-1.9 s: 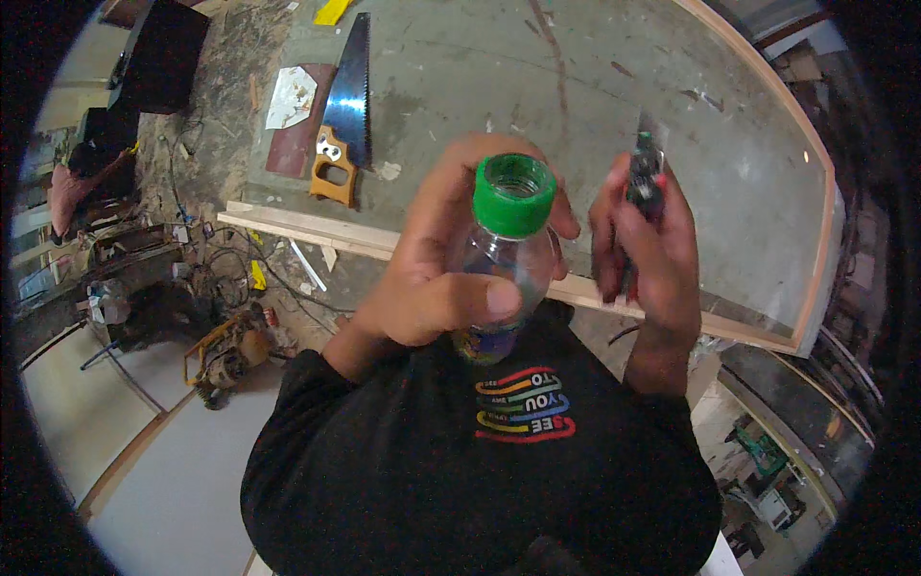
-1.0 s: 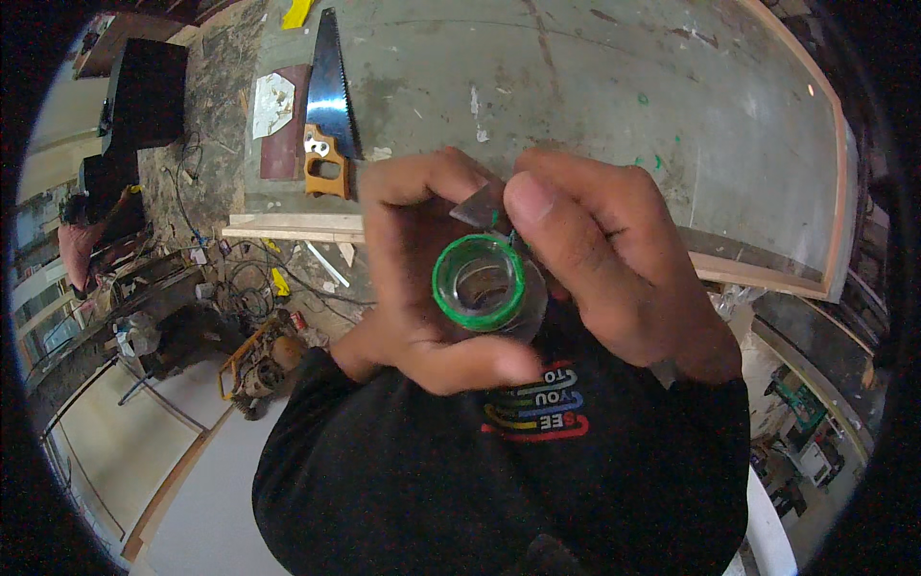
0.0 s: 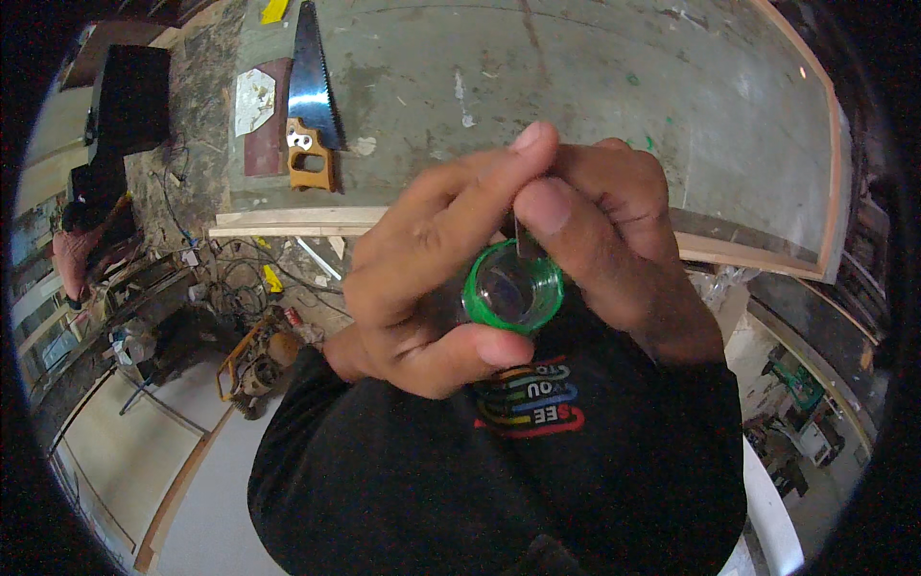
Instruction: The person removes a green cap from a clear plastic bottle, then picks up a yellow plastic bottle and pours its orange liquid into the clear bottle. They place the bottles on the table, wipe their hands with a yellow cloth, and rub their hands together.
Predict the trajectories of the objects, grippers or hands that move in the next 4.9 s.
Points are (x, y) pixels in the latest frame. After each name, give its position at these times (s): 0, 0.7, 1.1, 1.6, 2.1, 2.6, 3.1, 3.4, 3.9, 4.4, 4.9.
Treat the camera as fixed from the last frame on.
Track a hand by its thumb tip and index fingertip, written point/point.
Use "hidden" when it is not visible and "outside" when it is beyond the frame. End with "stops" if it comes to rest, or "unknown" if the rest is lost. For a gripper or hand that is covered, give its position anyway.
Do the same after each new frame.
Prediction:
clear plastic bottle: (482, 295) (451, 280) (457, 278) (466, 264) (463, 260) (466, 265) (480, 262) (479, 261) (479, 260) (474, 256) (441, 226)
green bottle cap: (514, 287) (495, 213) (499, 213) (483, 184) (472, 170) (470, 171) (482, 163) (482, 162) (483, 162) (470, 154) (437, 122)
red utility knife: (521, 238) hidden hidden (535, 160) (529, 151) (532, 156) (545, 154) (545, 156) (549, 159) (551, 166) (567, 150)
left hand: (506, 388)/(498, 144) (514, 266)/(490, 89) (521, 265)/(499, 91) (498, 232)/(486, 76) (480, 208)/(473, 75) (478, 207)/(471, 72) (486, 192)/(486, 76) (492, 198)/(487, 74) (489, 192)/(488, 80) (476, 192)/(476, 101) (465, 145)/(464, 65)
right hand: (528, 199)/(488, 240) (499, 130)/(433, 148) (522, 124)/(449, 148) (493, 287)/(451, 137) (473, 250)/(460, 144) (467, 248)/(463, 150) (484, 233)/(477, 153) (497, 238)/(473, 155) (498, 222)/(480, 161) (469, 203)/(487, 172) (518, 87)/(541, 109)

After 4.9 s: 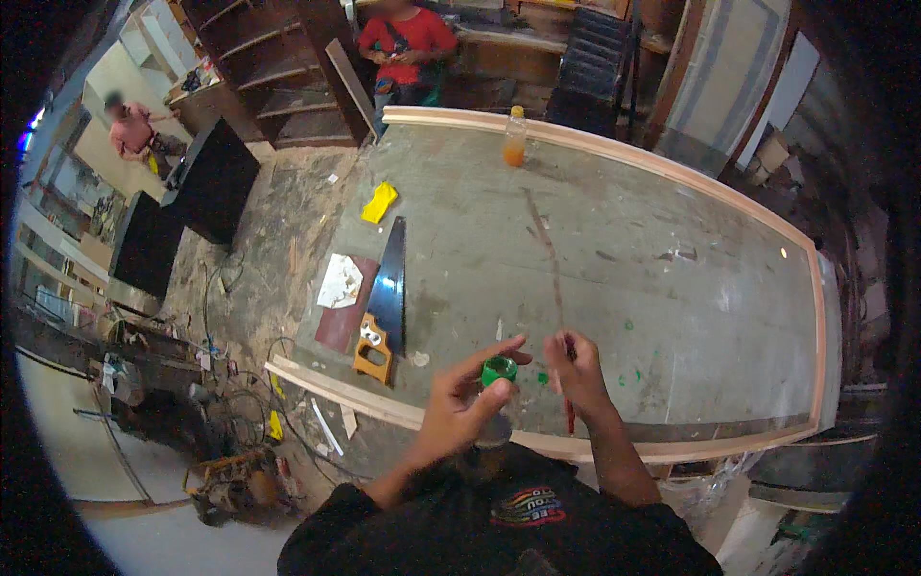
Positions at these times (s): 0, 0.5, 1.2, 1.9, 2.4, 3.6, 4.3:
clear plastic bottle: (491, 426) (471, 473) (482, 502) (477, 499) (491, 451) (490, 445) (489, 513)
green bottle cap: (499, 372) (506, 471) (520, 515) (525, 505) (532, 430) (535, 390) (525, 526)
red utility knife: (568, 389) (568, 343) (561, 366) stops
left hand: (513, 387)/(518, 339) (498, 506)/(564, 372) (495, 573)/(570, 394) (507, 544)/(558, 454) (515, 481)/(547, 426) (514, 436)/(547, 408) (491, 563)/(587, 454)
right hand: (543, 345)/(555, 359) (558, 346)/(573, 322) (539, 486)/(548, 453) (509, 470)/(515, 437) (515, 405)/(515, 388) (548, 391)/(537, 377) (521, 498)/(535, 494)

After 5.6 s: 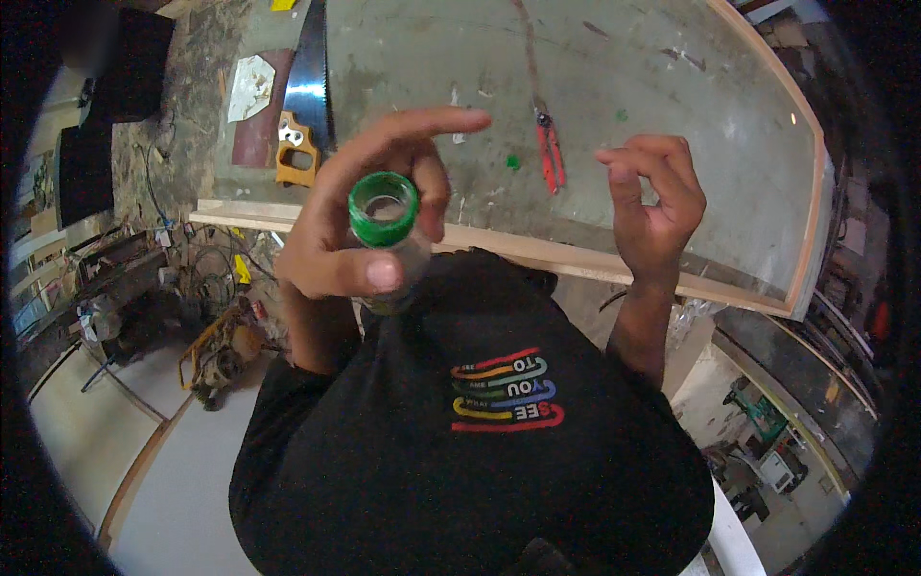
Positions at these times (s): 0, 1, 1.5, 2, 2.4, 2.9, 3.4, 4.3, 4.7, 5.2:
clear plastic bottle: (391, 266) (477, 226) (471, 183) (478, 172) (488, 144) (466, 154) (489, 146) (460, 141) (467, 136) (463, 117)
green bottle cap: (383, 207) (481, 138) (400, 120) (444, 100) (422, 97) (433, 101) (435, 93) (415, 84) (408, 81) (319, 16)
yellow cloth: (283, 4) (283, 4) (283, 4) (283, 4) (283, 4) (283, 4) (283, 4) (283, 4) (283, 4) outside
left hand: (397, 274)/(466, 114) (469, 136)/(502, 111) (469, 100)/(458, 148) (444, 107)/(469, 84) (456, 92)/(424, 85) (446, 111)/(465, 73) (460, 100)/(458, 65) (439, 94)/(398, 116) (425, 78)/(435, 77) outside
right hand: (590, 161)/(607, 149) (455, 286)/(468, 191) (456, 233)/(448, 144) (458, 224)/(447, 167) (471, 166)/(498, 121) (445, 181)/(472, 135) (470, 165)/(500, 120) (446, 168)/(464, 126) (447, 161)/(472, 123) (440, 137)/(474, 98)

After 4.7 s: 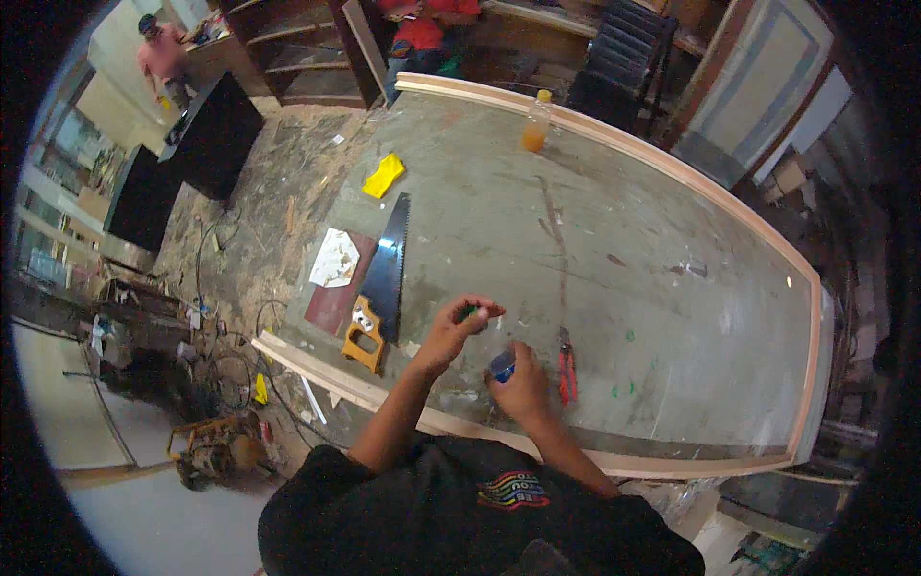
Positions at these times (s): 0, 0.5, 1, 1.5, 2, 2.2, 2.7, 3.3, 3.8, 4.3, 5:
clear plastic bottle: (505, 360) (504, 342) stops
green bottle cap: (469, 311) (406, 224) (364, 165) (404, 340) (433, 379) (443, 380) (442, 356) hidden hidden hidden hidden
yellow cloth: (383, 176) (390, 169) (388, 161) (480, 340) (495, 394) (498, 391) (499, 381) (489, 377) stops
yellow-capped bottle of orange liquid: (537, 122) (537, 122) (537, 122) (537, 122) (537, 122) (537, 122) (537, 122) (537, 122) (537, 122) (516, 136) (686, 303)
left hand: (483, 313)/(489, 310) (390, 165)/(372, 162) (382, 159)/(372, 161) (451, 341)/(414, 347) (461, 398)/(449, 393) (461, 407)/(452, 393) (472, 373)/(454, 367) (446, 352)/(432, 348) (447, 332)/(450, 345) (407, 345)/(412, 343) (376, 333)/(382, 327)
right hand: (486, 375)/(509, 347) (483, 353)/(514, 325) (484, 362)/(522, 327) (536, 399)/(525, 380) (509, 399)/(508, 392) (523, 386)/(526, 381) (513, 376)/(522, 369) (536, 348)/(546, 339) (534, 164)/(576, 146) (502, 137)/(515, 134) (686, 282)/(700, 266)

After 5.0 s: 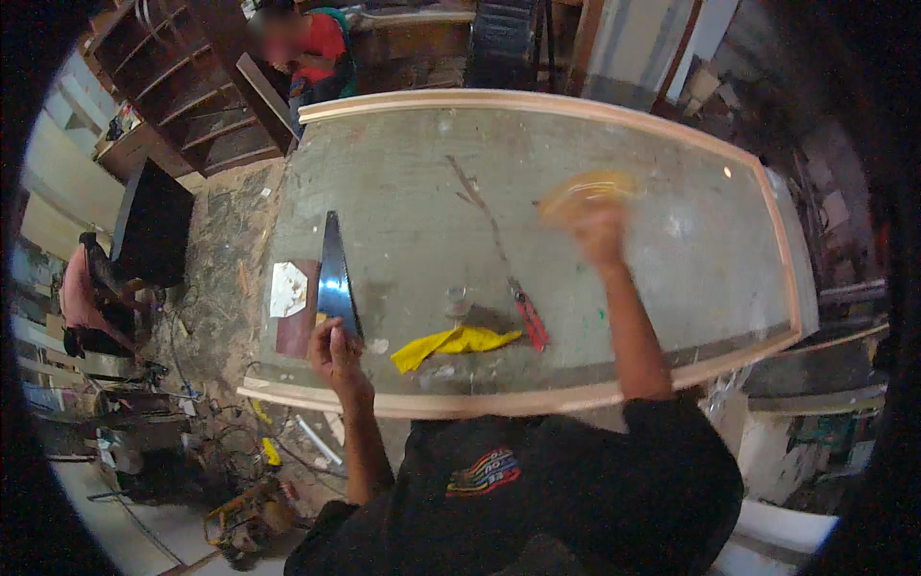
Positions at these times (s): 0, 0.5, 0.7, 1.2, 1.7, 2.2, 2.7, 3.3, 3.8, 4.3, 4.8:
green bottle cap: hidden hidden hidden hidden hidden hidden hidden hidden (422, 307) (449, 294) (402, 243)
yellow-capped bottle of orange liquid: (590, 194) (695, 245) (691, 242) (650, 250) (627, 267) (682, 322) (755, 373) (636, 219) (587, 278) (565, 306) (738, 254)
left hand: (334, 333)/(338, 327) (317, 334)/(322, 325) (322, 331)/(327, 321) (328, 332)/(332, 322) (336, 328)/(340, 319) (339, 306)/(345, 297) (334, 301)/(339, 291) (346, 306)/(352, 298) (448, 299)/(448, 278) (478, 292)/(484, 260) (387, 193)/(434, 183)
right hand: (592, 183)/(601, 166) (597, 259)/(596, 245) (673, 234)/(667, 223) (645, 243)/(645, 237) (719, 255)/(713, 239) (750, 270)/(755, 244) (676, 259)/(705, 232) (622, 201)/(627, 193) (558, 306)/(549, 244) (537, 349)/(517, 272) (615, 292)/(598, 238)

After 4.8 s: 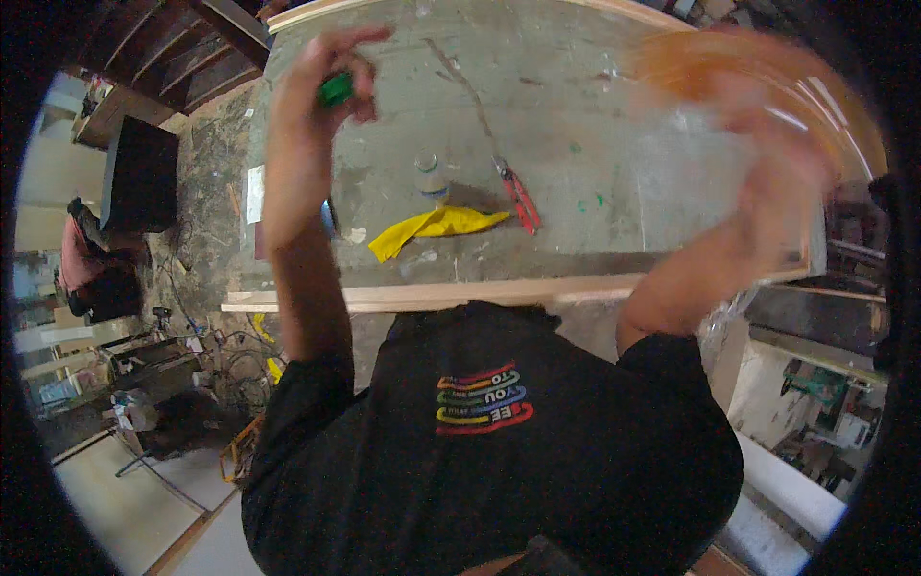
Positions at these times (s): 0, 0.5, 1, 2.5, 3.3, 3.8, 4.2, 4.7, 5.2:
green bottle cap: (335, 91) (198, 194) (232, 232) (343, 205) (343, 223) (342, 209) (341, 199) (342, 214) (342, 203)
yellow-capped bottle of orange liquid: (763, 86) (767, 113) (762, 152) (417, 267) (434, 247) (441, 237) (430, 208) (433, 204) (439, 203)
left hand: (310, 36)/(373, 26) (169, 173)/(207, 142) (207, 209)/(231, 195) (315, 173)/(389, 141) (368, 231)/(421, 173) (380, 207)/(435, 159) (381, 165)/(404, 126) (384, 192)/(391, 137) (408, 174)/(404, 105)
right hand: (603, 134)/(580, 76) (708, 104)/(723, 96) (762, 135)/(771, 120) (431, 220)/(377, 281) (452, 274)/(403, 237) (449, 280)/(409, 225) (411, 260)/(409, 181) (393, 249)/(432, 158) (398, 260)/(419, 172)

